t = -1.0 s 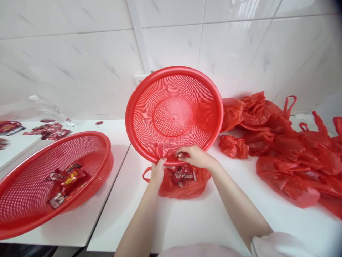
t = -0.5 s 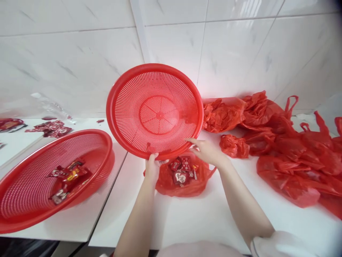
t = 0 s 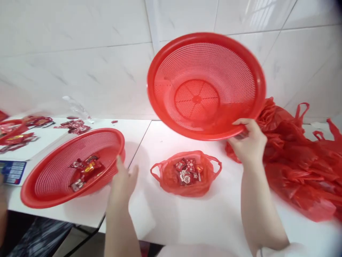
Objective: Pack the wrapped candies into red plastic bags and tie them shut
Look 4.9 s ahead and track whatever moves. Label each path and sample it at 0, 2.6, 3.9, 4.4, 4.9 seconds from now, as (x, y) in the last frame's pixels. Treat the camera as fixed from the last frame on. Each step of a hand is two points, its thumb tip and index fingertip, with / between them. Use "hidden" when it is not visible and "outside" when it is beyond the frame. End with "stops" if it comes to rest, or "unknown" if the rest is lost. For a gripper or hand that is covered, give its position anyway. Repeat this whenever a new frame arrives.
red plastic colander basket: (206, 87) (90, 156) stops
red plastic colander basket: (74, 167) (166, 129) stops
red plastic bag: (185, 175) (183, 177) (195, 177) (187, 164) (196, 160)
right hand: (226, 133)/(233, 124) (178, 159)/(175, 151) (209, 148)/(200, 144) (225, 147)/(224, 146) (205, 144)/(198, 138)

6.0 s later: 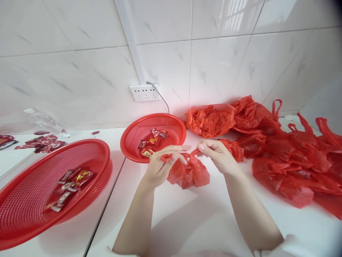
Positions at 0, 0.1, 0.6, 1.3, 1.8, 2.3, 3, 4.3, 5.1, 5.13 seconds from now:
red plastic bag: (189, 172) (190, 170) (193, 165) (196, 163) outside (300, 143) (291, 149) hidden hidden hidden
red plastic bag: (233, 150) (233, 150) (233, 150) (233, 150) (233, 150) (233, 150) (220, 147) (180, 159) (184, 171) (186, 171)
left hand: (177, 155)/(186, 164) (172, 154)/(178, 169) (158, 157)/(161, 170) (173, 160)/(175, 160) (171, 156)/(172, 153) (171, 157)/(172, 153) (170, 159)/(173, 154) (161, 143)/(172, 131) (174, 167)/(179, 158) (174, 177)/(179, 161)
right hand: (198, 146)/(202, 157) (202, 145)/(206, 157) (230, 136)/(237, 148) (208, 160)/(204, 161) (324, 152)/(329, 153) (312, 144)/(317, 148) (225, 142)/(225, 136) (209, 145)/(207, 143) (211, 155)/(205, 157) (213, 154)/(206, 155)

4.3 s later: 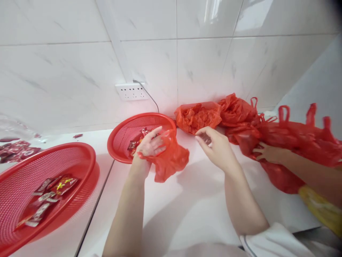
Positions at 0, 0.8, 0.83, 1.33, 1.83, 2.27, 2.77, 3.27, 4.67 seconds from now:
red plastic bag: (169, 156) (175, 168) (177, 168) (183, 164) (181, 171) (180, 169) (167, 176) (170, 176) (175, 172)
left hand: (149, 141)/(161, 129) (164, 165)/(169, 156) (165, 174)/(170, 159) (180, 166)/(178, 170) (174, 174)/(174, 166) (163, 183)/(164, 175) (172, 172)/(174, 170) (173, 181)/(168, 176) (138, 155)/(154, 162)
right hand: (197, 140)/(196, 139) (201, 151)/(196, 153) (202, 150)/(196, 152) (192, 150)/(194, 151) (188, 159)/(186, 162) (195, 164)/(193, 161) (187, 168)/(180, 166) (181, 178)/(177, 181) (192, 179)/(179, 163)

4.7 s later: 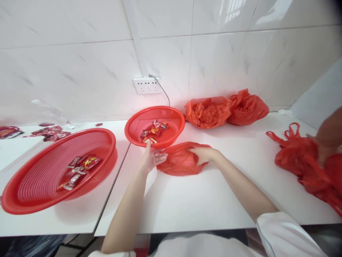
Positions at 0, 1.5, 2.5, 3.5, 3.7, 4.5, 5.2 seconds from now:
red plastic colander basket: (155, 127) (167, 115) (159, 117) (153, 116) (154, 116) (152, 116) (149, 117)
red plastic bag: (182, 159) (187, 149) stops
large red and gold candy packet: hidden (185, 128) (184, 134) (198, 147) (194, 144) (191, 130) (195, 132)
left hand: (151, 140)/(164, 149) (172, 154)/(169, 148) (165, 151)/(165, 145) (163, 149)/(164, 146) stops
right hand: (197, 167)/(186, 152) (188, 124)/(184, 126) (186, 123)/(181, 130) (189, 140)/(200, 145) (186, 138)/(198, 143) (193, 120)/(188, 129) (191, 129)/(190, 130)

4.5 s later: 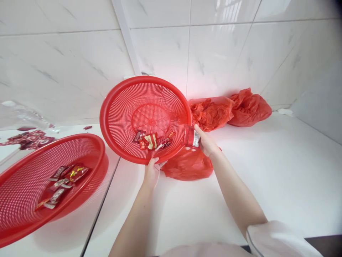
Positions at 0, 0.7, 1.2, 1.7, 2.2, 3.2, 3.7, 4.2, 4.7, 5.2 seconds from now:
red plastic colander basket: (146, 120) (142, 121) (138, 123) (168, 119) (162, 121) (146, 119) (144, 118) (146, 117) (164, 117) (145, 118)
large red and gold candy packet: (191, 137) (195, 140) (185, 157) hidden hidden (184, 161) stops
long red and white candy packet: (163, 143) (163, 143) (163, 143) (176, 148) (190, 139) (202, 141) (204, 144) (195, 165) stops
slim dark red candy: hidden hidden hidden hidden (165, 144) (165, 144) (165, 144) (165, 144) (177, 149) (187, 151)
left hand: (158, 157)/(159, 152) (157, 156)/(158, 153) (156, 156)/(156, 151) (174, 164)/(171, 153) (170, 161)/(170, 153) (160, 157)/(161, 153) (158, 156)/(159, 154) (160, 158)/(157, 150) (171, 164)/(168, 152) (163, 159)/(163, 156)
right hand: (193, 125)/(187, 134) (191, 136)/(190, 136) (187, 161)/(185, 157) (176, 154)/(173, 144) (188, 131)/(183, 134) (204, 120)/(200, 139) (201, 123)/(205, 141) (194, 139)/(197, 143) (175, 156)/(173, 152) (186, 147)/(182, 148)

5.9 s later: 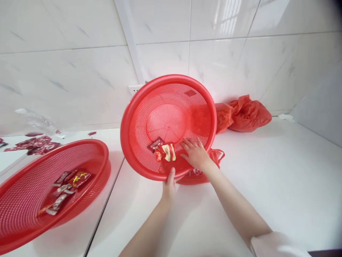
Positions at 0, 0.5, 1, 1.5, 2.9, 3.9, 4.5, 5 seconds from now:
red plastic colander basket: (168, 127) (148, 128) (173, 129) (160, 125) (168, 128) (143, 122) (174, 127) (148, 125)
red and cream striped candy packet: (168, 152) (168, 152) (168, 152) (168, 152) (209, 136) (193, 163) stops
small red and orange candy: hidden hidden hidden hidden (166, 152) (166, 152) (177, 157) (192, 152)
left hand: (174, 166)/(171, 159) (163, 162)/(160, 156) (174, 167)/(171, 158) (168, 164)/(162, 155) (167, 165)/(166, 158) (160, 163)/(156, 156) (177, 170)/(175, 158) (163, 163)/(159, 154)
right hand: (182, 154)/(181, 145) (192, 148)/(189, 152) (185, 156)/(177, 147) (194, 158)/(191, 152) (210, 126)/(204, 129) (196, 148)/(201, 153) (174, 167)/(169, 162) (195, 153)/(186, 150)

